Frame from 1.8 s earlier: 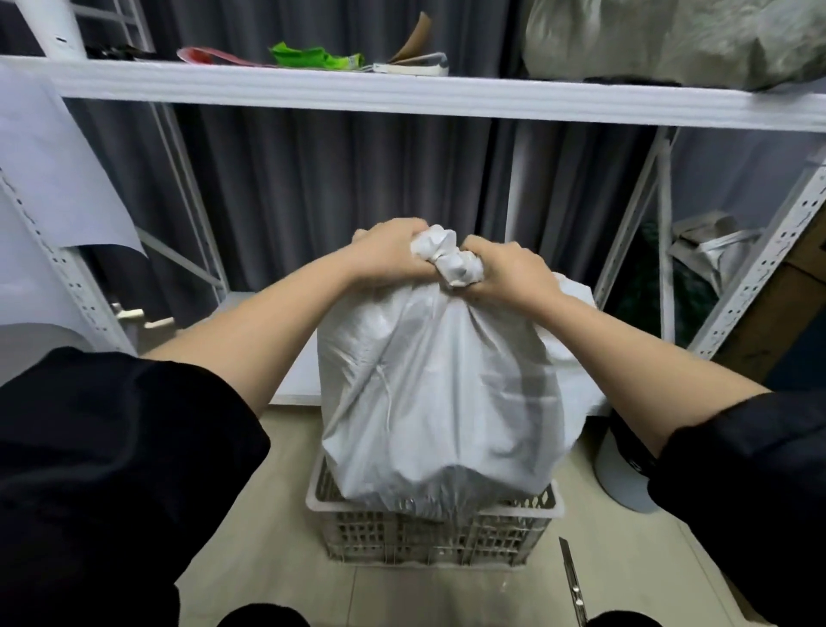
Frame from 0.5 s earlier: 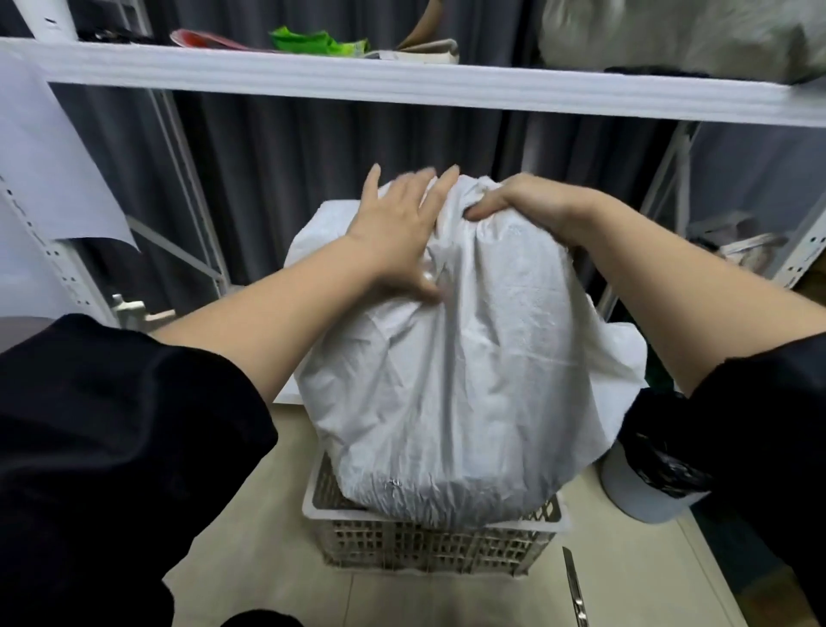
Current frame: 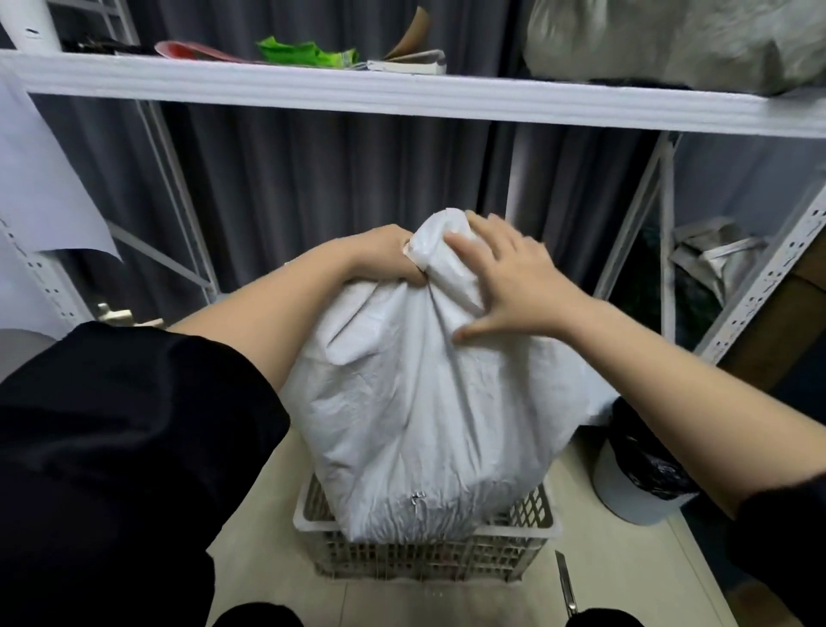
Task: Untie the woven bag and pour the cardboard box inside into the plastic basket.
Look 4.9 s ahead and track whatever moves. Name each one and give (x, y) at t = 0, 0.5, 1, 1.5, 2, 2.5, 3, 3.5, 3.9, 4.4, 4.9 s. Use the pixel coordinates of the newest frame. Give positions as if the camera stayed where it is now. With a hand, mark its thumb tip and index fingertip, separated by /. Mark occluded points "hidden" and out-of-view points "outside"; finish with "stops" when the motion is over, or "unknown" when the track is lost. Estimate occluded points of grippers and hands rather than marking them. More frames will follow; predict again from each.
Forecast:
white woven bag: (432, 388) (429, 398) (452, 353) (441, 346) (449, 361) (444, 392) (437, 365) (437, 353) (443, 322) (440, 315) (447, 287)
left hand: (424, 286)/(423, 279) (417, 304)/(412, 227) (393, 204)/(379, 203) (378, 182)/(378, 183) (402, 325)/(416, 209) (409, 295)/(394, 295) (389, 263)/(362, 192) (365, 206)/(353, 221) (324, 171)/(320, 185) (315, 160)/(309, 176) (354, 165)/(303, 103)
right hand: (448, 332)/(449, 231) (451, 300)/(458, 285) (478, 215)/(485, 196) (481, 210)/(487, 195) (469, 253)/(469, 268) (454, 283)/(465, 293) (467, 295)/(481, 260) (495, 270)/(510, 235) (496, 208)/(511, 197) (480, 183)/(486, 169) (514, 154)/(516, 136)

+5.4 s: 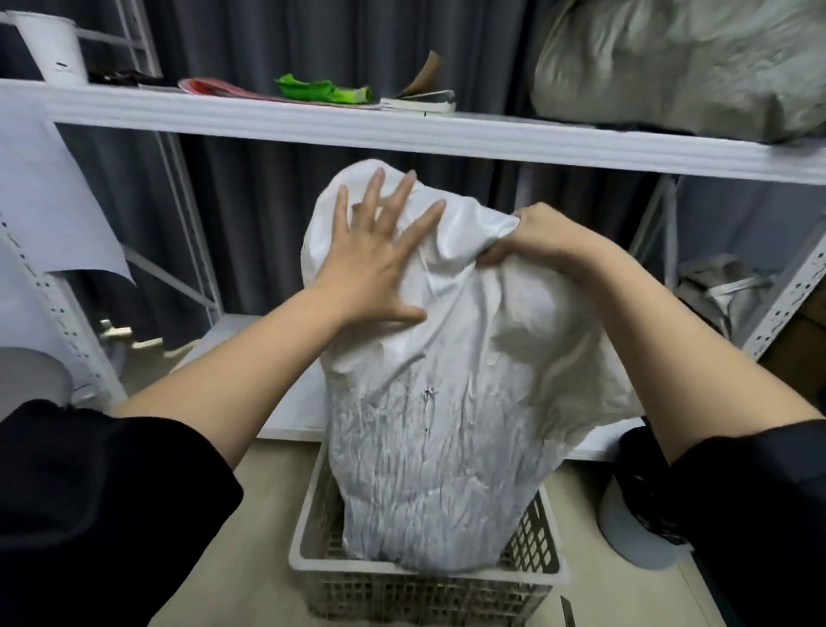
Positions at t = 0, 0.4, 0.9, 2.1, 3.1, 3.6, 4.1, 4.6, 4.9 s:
white woven bag: (452, 368) (451, 404) (434, 431) (442, 421) (459, 354) (442, 369) (441, 361) (435, 398) (436, 418)
left hand: (425, 312)/(438, 196) (433, 317)/(428, 307) (427, 338)/(409, 361) (387, 347)/(380, 317) (377, 217)/(375, 186) (360, 239)/(358, 215) (354, 224)/(353, 205) (392, 273)/(383, 284) (403, 281)/(385, 259)
right hand: (481, 263)/(495, 255) (479, 312)/(482, 320) (445, 376)/(460, 340) (498, 349)/(516, 342) (545, 226)/(546, 223) (522, 253)/(519, 246) (522, 238)/(517, 234) (453, 340)/(465, 230) (458, 330)/(458, 277)

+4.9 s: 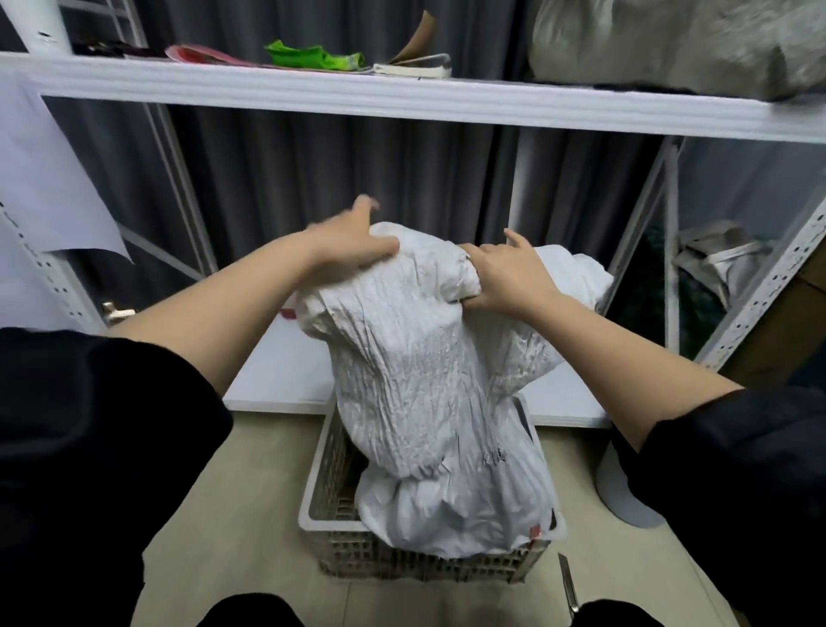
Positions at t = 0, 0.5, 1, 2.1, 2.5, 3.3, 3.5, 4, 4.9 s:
white woven bag: (436, 381) (451, 370) (451, 366) (442, 320) (433, 311) (438, 283) (419, 286) (411, 317) (417, 263)
left hand: (400, 247)/(382, 226) (410, 326)/(398, 215) (398, 253)/(391, 227) (373, 231)/(275, 219) (367, 242)/(351, 235) (343, 212)/(334, 234) (328, 210)/(322, 234) (371, 264)/(359, 269) (343, 266)/(328, 278)
right hand: (456, 297)/(455, 244) (444, 267)/(451, 228) (454, 259)/(455, 219) (483, 235)/(494, 189) (482, 232)/(494, 189) (489, 215)/(508, 167) (479, 223)/(498, 179) (467, 234)/(475, 192) (479, 192)/(502, 137)

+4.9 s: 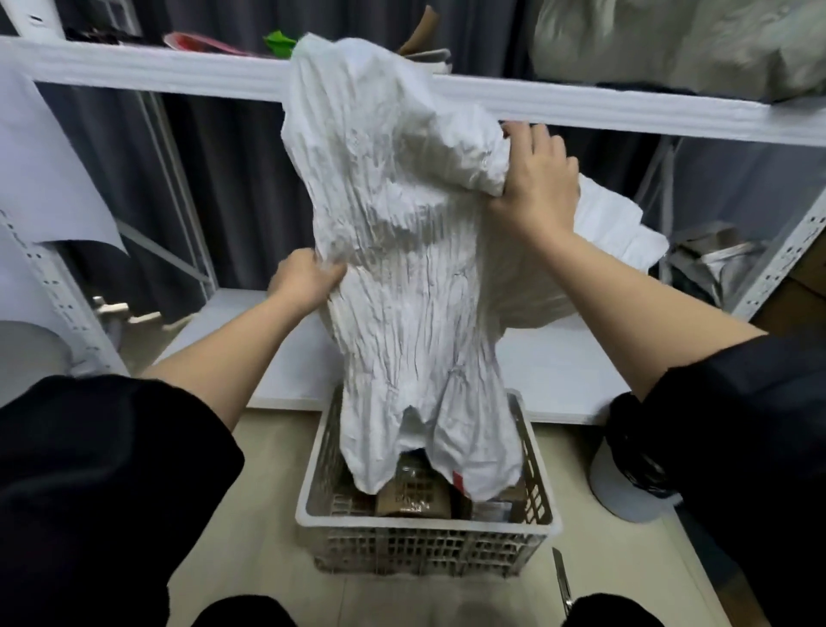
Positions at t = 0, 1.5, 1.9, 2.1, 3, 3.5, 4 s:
white woven bag: (419, 259) (414, 257) (385, 280) (386, 235) (421, 209) (434, 355) (413, 463)
left hand: (345, 260)/(329, 273) (313, 226)/(309, 237) (284, 260)/(278, 271) (282, 209)/(281, 218) (287, 79)/(285, 125) (354, 218)/(361, 240) (323, 288)/(341, 311)
right hand: (484, 188)/(507, 132) (497, 151)/(516, 93) (454, 178)/(466, 122) (474, 126)/(492, 69) outside (523, 209)/(546, 157) (506, 346)/(550, 229)

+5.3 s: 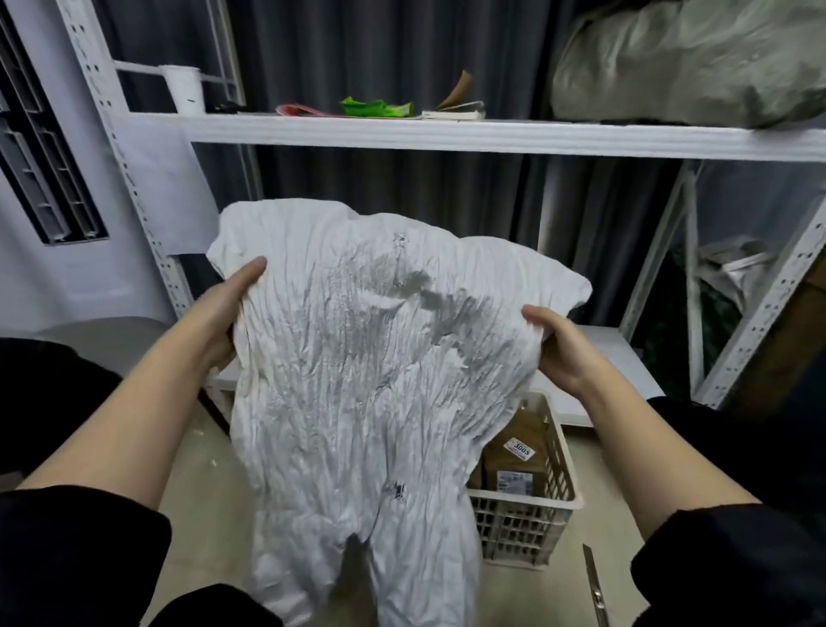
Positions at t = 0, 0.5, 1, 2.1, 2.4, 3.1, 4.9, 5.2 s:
white woven bag: (377, 381) (406, 399) (439, 436) (439, 409) (411, 416) (404, 358) (358, 415) (343, 428)
left hand: (269, 257)/(282, 270) (205, 253)/(228, 264) (244, 304)/(229, 311) (349, 238)/(318, 166) (366, 193)/(325, 127) (293, 201)/(261, 151) unknown
right hand: (517, 312)/(504, 309) (598, 259)/(579, 271) (614, 300)/(612, 315) (581, 289)/(633, 276) (456, 268)/(479, 246) (470, 321)/(462, 301) (540, 354)/(532, 361) (433, 395)/(488, 347)

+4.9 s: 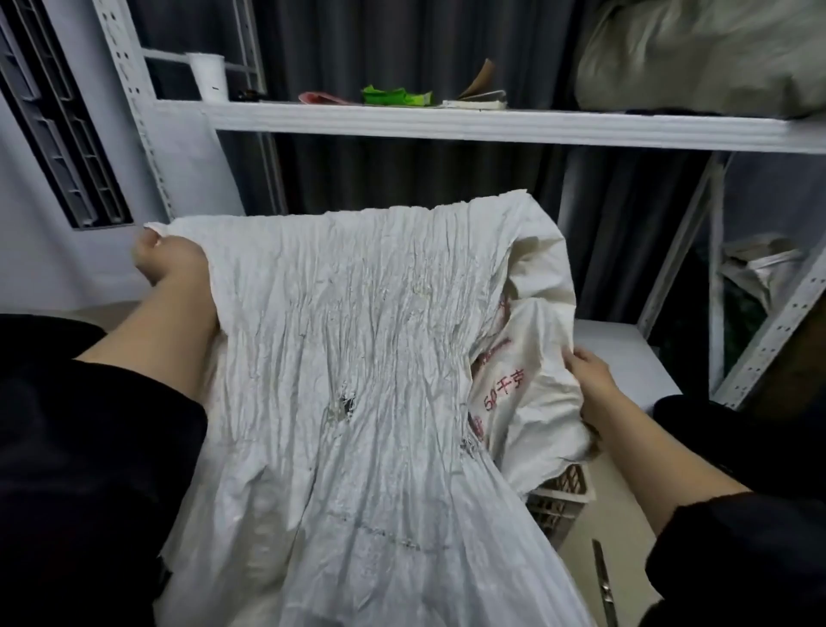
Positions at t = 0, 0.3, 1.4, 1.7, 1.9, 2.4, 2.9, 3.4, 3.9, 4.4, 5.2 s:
white woven bag: (374, 401) (361, 411) (334, 401) (336, 362) (335, 362) (404, 405) (498, 365) (489, 343) (456, 372) (449, 403) (456, 388)
right hand: (557, 345)/(549, 353) (449, 382)/(504, 338) (466, 368)/(471, 387) (434, 351)/(420, 351) (432, 332)/(413, 334) (544, 314)/(535, 324) (582, 274)/(579, 292) (574, 262)/(555, 271) (588, 281)/(577, 286) (616, 328)/(624, 323) (547, 313)/(550, 285)

